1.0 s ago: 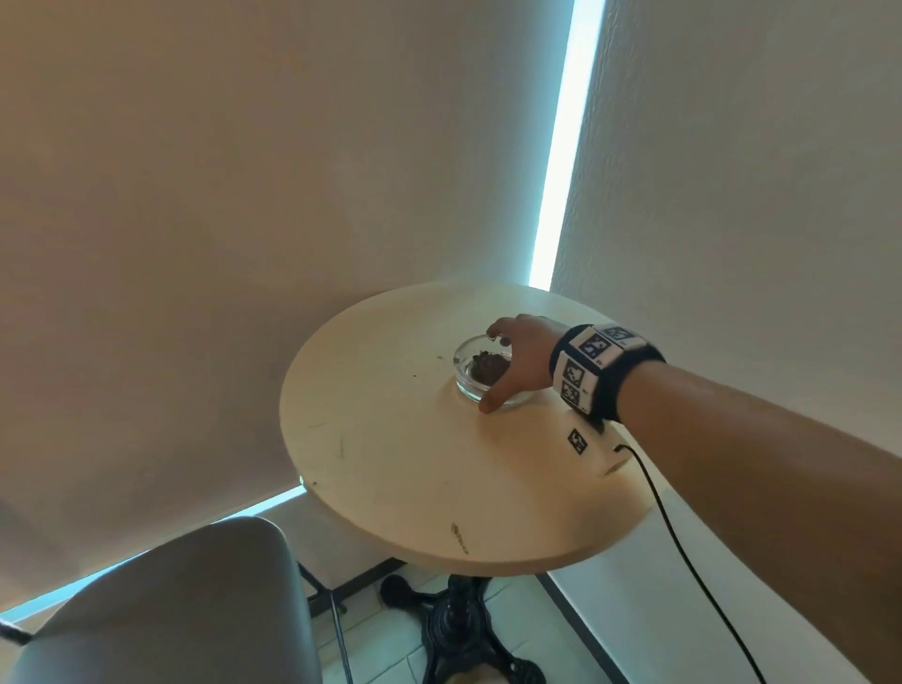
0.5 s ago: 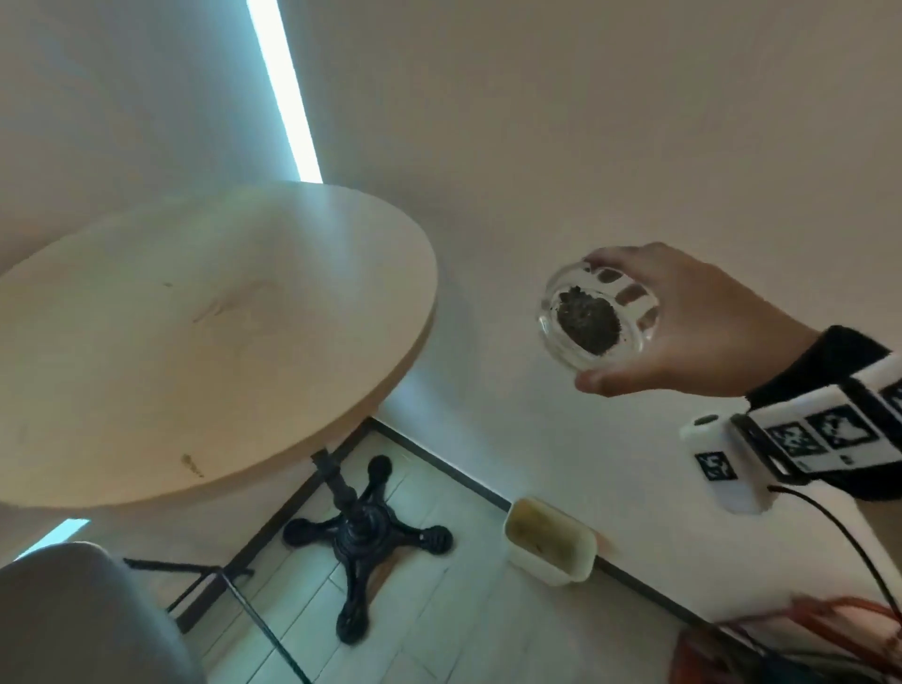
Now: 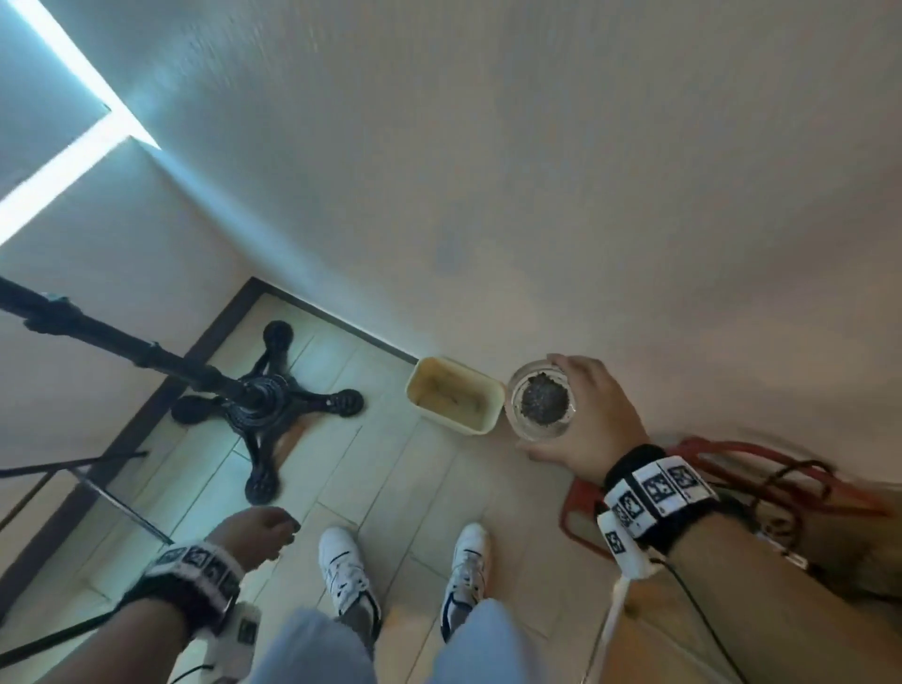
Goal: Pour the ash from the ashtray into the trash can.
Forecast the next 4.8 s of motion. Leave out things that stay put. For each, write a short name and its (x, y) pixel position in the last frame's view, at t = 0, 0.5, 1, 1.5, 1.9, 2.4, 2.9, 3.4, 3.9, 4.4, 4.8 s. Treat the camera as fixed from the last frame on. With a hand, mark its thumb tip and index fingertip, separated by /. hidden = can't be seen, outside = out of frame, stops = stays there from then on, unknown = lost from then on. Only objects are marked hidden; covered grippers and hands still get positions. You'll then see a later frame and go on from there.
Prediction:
round clear glass ashtray: (543, 401) (484, 399) (468, 397) (461, 397) (459, 396) (460, 397) (459, 395) (455, 401) (459, 396) (456, 403) (454, 411)
left hand: (289, 528)/(296, 537) (405, 381)/(398, 381) (414, 380)/(416, 382) (415, 381)/(419, 384) (414, 382)/(418, 384) (414, 380)/(418, 384) (416, 382)/(421, 383) (417, 382)/(422, 387) (418, 383)/(423, 389) stops
right hand: (521, 458)/(547, 363) (474, 426)/(491, 377) (475, 428)/(467, 381) (485, 422)/(458, 385) (479, 412)/(455, 385) (479, 414)/(455, 387) (476, 412)/(453, 380) (478, 409)/(451, 386) (481, 404)/(454, 387) (483, 415)/(448, 394) (474, 419)/(452, 401)

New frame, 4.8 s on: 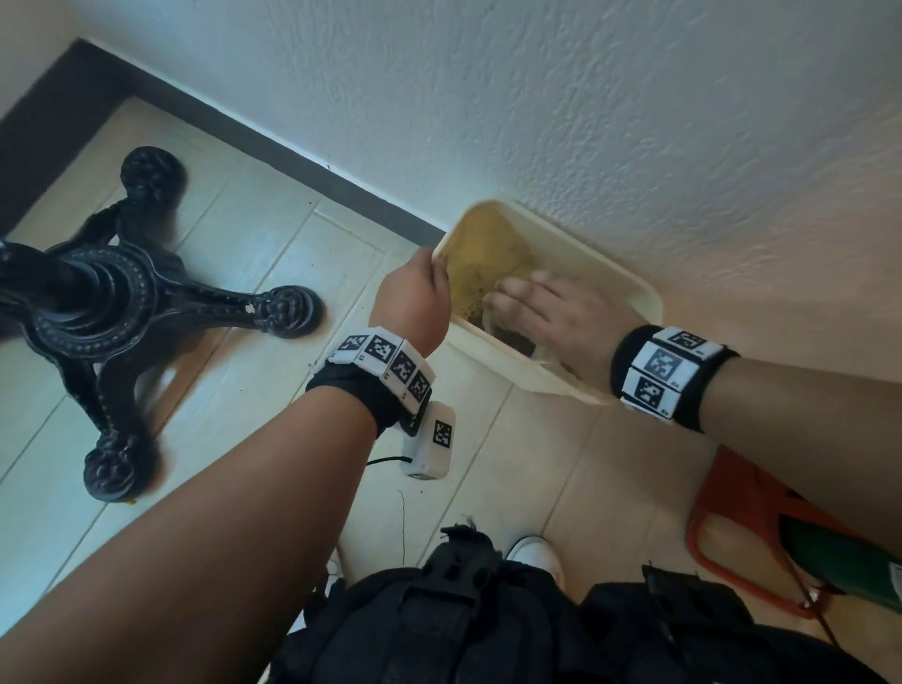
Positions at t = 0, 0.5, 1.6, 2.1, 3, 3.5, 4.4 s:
round clear glass ashtray: (516, 324) (513, 322) (542, 307) (554, 314) (566, 293) (549, 331) (561, 318)
left hand: (437, 256)/(436, 281) (435, 263)/(437, 287) (442, 259)/(441, 285) (445, 258)/(443, 283) (451, 259)/(452, 280) (456, 262)/(455, 283) (460, 262)/(460, 283)
right hand: (564, 344)/(511, 301) (547, 295)/(514, 301) (579, 306)/(524, 289) (589, 314)/(531, 296) (606, 326)/(550, 259) (569, 319)/(535, 307) (581, 320)/(538, 295)

